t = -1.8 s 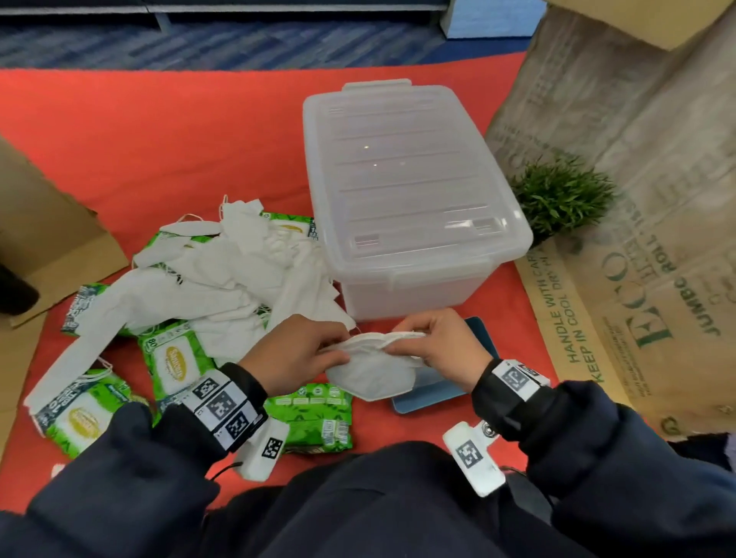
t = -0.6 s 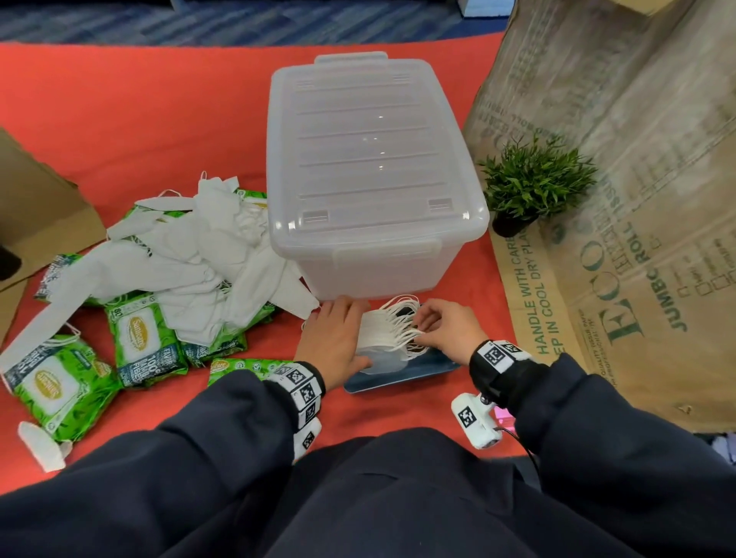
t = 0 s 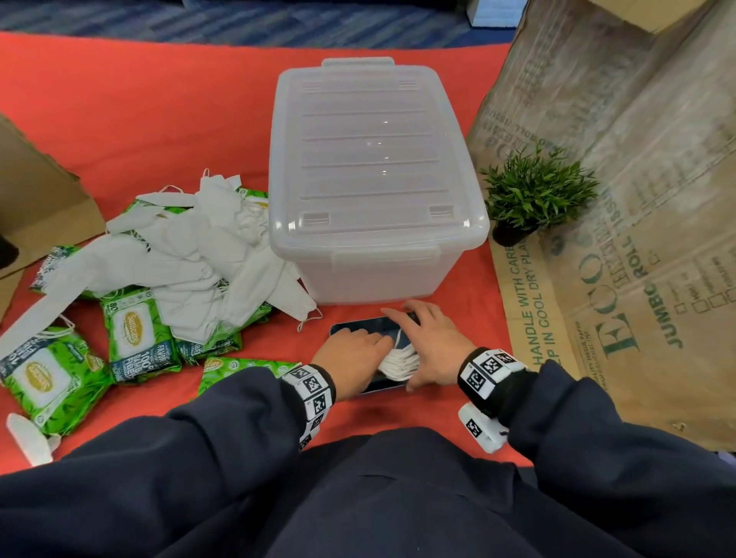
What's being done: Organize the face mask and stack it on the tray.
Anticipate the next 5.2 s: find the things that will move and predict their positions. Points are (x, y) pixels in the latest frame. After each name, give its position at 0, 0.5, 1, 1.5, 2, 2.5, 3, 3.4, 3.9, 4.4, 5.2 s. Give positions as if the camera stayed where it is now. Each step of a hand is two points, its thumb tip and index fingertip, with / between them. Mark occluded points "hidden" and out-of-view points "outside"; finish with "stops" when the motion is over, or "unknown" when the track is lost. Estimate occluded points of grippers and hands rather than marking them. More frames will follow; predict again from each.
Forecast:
stack of white face masks: (396, 361) (373, 354) (371, 347) (386, 339) (385, 335) (354, 331) stops
white folded face mask: hidden hidden hidden hidden hidden hidden hidden hidden hidden (82, 259) (48, 245)
left hand: (366, 368)/(375, 356) (360, 374)/(350, 347) (359, 354)/(347, 332) (374, 356)/(368, 326) (379, 358)/(372, 299) (232, 335)/(231, 322) (113, 316)/(110, 305) (139, 295)/(136, 242) (149, 276)/(170, 259) (86, 298)/(82, 267) (34, 245)/(45, 238)
right hand: (407, 392)/(387, 309) (402, 343)/(404, 347) (418, 313)/(427, 313) (403, 316)/(407, 319) (414, 301)/(395, 320) (386, 293)/(383, 289) (207, 303)/(206, 309) (189, 292)/(206, 284) (148, 292)/(161, 266) (198, 267)/(193, 253) (186, 289)/(194, 282)

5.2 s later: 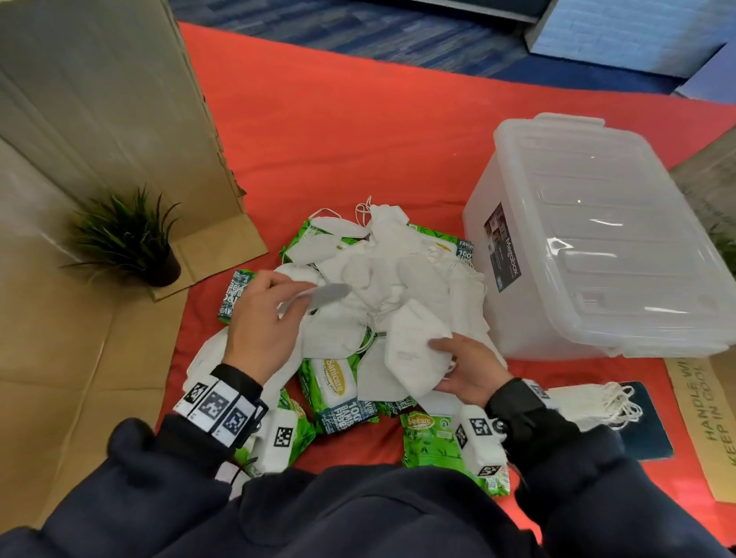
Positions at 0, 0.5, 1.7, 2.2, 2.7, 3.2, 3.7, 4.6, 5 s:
white folded face mask: (315, 296) (384, 352) (383, 363) (383, 362) (385, 357) (407, 392) (487, 403) (598, 430) hidden
white folded face mask: (415, 346) (397, 355) (386, 370) (386, 368) (388, 365) (410, 398) (490, 409) (600, 426) hidden
left hand: (303, 295)/(311, 287) (349, 364)/(377, 347) (359, 337)/(349, 337) (361, 341)/(352, 339) (364, 350)/(361, 317) (389, 377)/(385, 370) (459, 386)/(453, 382) (579, 435)/(572, 414) (536, 417)/(527, 416)
right hand: (425, 348)/(423, 337) (418, 335)/(405, 333) (436, 315)/(456, 342) (408, 369)/(426, 376) (409, 351)/(424, 352) (436, 377)/(443, 383) (566, 392)/(589, 404) (634, 423)/(642, 413) (653, 412)/(662, 412)

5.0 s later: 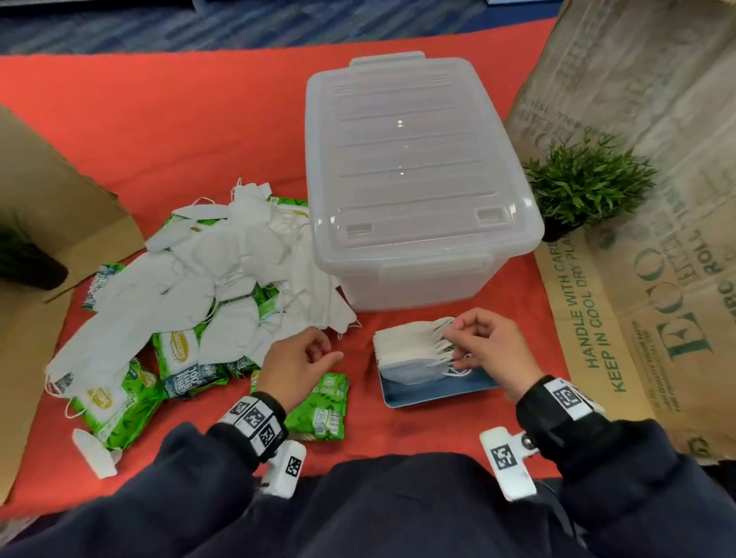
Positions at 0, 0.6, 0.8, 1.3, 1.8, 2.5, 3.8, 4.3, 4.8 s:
white folded face mask: (230, 330) (226, 330) (228, 334) (120, 295) (177, 334) (150, 357) (189, 374) (243, 353) (420, 360)
white folded face mask: (279, 335) (275, 342) (271, 339) (225, 331) (184, 338) (158, 360) (193, 378) (248, 357) (422, 357)
left hand: (341, 358)/(326, 357) (223, 337)/(210, 313) (229, 346)/(218, 312) (161, 300)/(157, 289) (177, 343)/(187, 337) (178, 328)/(185, 336) (202, 364)/(212, 354) (243, 335)/(247, 333) (398, 369)/(397, 363)
right hand: (447, 336)/(455, 335) (302, 342)/(321, 325) (298, 345)/(324, 327) (247, 345)/(251, 325) (221, 311)/(222, 317) (191, 331)/(224, 329) (268, 292)/(277, 308) (327, 316)/(337, 320) (471, 353)/(477, 346)

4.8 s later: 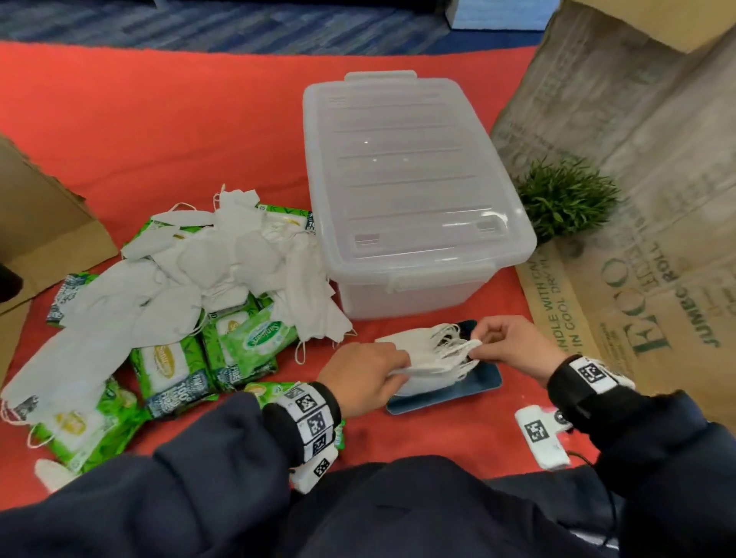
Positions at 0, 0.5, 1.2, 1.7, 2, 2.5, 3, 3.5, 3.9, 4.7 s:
stack of white face masks: (420, 345) (431, 357) (442, 364) (436, 366) (446, 368) (435, 349) (434, 350) (423, 345) stops
left hand: (404, 376)/(402, 370) (409, 393)/(402, 330) (423, 380)/(418, 354) (428, 381)/(410, 358) (435, 379)/(416, 355) (427, 369)/(410, 341) (426, 369)/(414, 321) (359, 357)/(337, 328) (238, 362)/(237, 351) (107, 364)/(78, 331)
right hand: (471, 357)/(476, 350) (457, 374)/(454, 322) (460, 382)/(431, 338) (453, 352)/(458, 358) (468, 330)/(493, 332) (457, 339)/(452, 335) (452, 348)/(448, 333) (444, 332)/(443, 321) (347, 347)/(344, 345) (156, 320)/(156, 312)

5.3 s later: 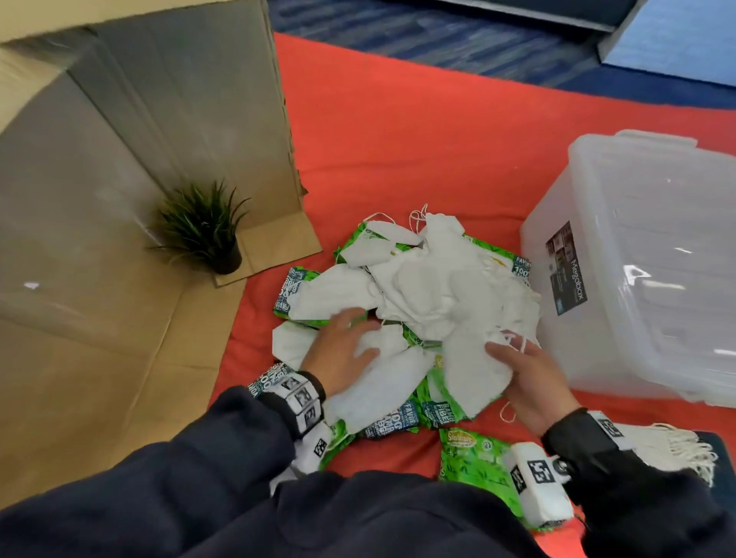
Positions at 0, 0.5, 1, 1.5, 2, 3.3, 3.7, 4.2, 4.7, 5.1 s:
white folded face mask: (476, 366) (437, 347) (439, 318) (396, 308) (375, 318) (530, 406) (586, 454) (663, 473) (640, 476) hidden
white folded face mask: (294, 343) (305, 346) (330, 294) (394, 304) (384, 286) (579, 419) (654, 479) (722, 494) (690, 495) hidden
left hand: (378, 350)/(379, 327) (306, 327)/(284, 307) (318, 297)/(325, 283) (377, 260)/(399, 274) (363, 287)/(375, 270) (545, 383)/(534, 389) (616, 431)/(604, 421) (675, 485)/(655, 474) (638, 488)/(639, 477) (601, 476)/(592, 468)
right hand: (488, 348)/(488, 330) (454, 361)/(455, 346) (458, 334)/(457, 324) (450, 332)/(415, 323) (461, 363)/(446, 334) (578, 429)/(590, 434) (683, 479)/(681, 485) (735, 485)/outside (712, 488)/(720, 483) (717, 463)/(723, 460)

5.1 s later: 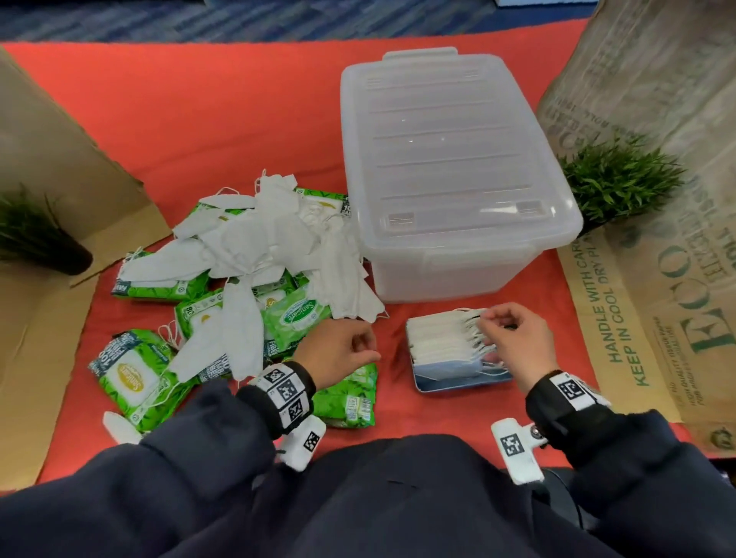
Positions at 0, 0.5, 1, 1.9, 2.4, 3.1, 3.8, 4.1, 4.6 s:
narrow white face mask: (121, 428) (121, 428) (124, 436) (163, 331) (163, 331) (163, 331) (163, 331) hidden hidden
white folded face mask: hidden hidden hidden hidden (253, 244) (272, 281) (231, 308) stops
white folded face mask: hidden hidden hidden hidden (192, 260) (187, 267) (181, 260) (215, 292) (223, 300)
left hand: (379, 359)/(369, 355) (147, 391)/(151, 367) (111, 425)/(91, 411) (191, 297)/(190, 283) (178, 280)/(178, 254) (176, 280)/(162, 260) (150, 254)/(153, 241) (186, 278)/(184, 274) (205, 297)/(195, 272)
right hand: (481, 325)/(484, 321) (310, 314)/(311, 313) (250, 323)/(251, 322) (242, 268)/(251, 263) (260, 242)/(258, 230) (285, 279)/(292, 274) (233, 301)/(240, 273) (254, 279)/(249, 277) (279, 264)/(258, 274)

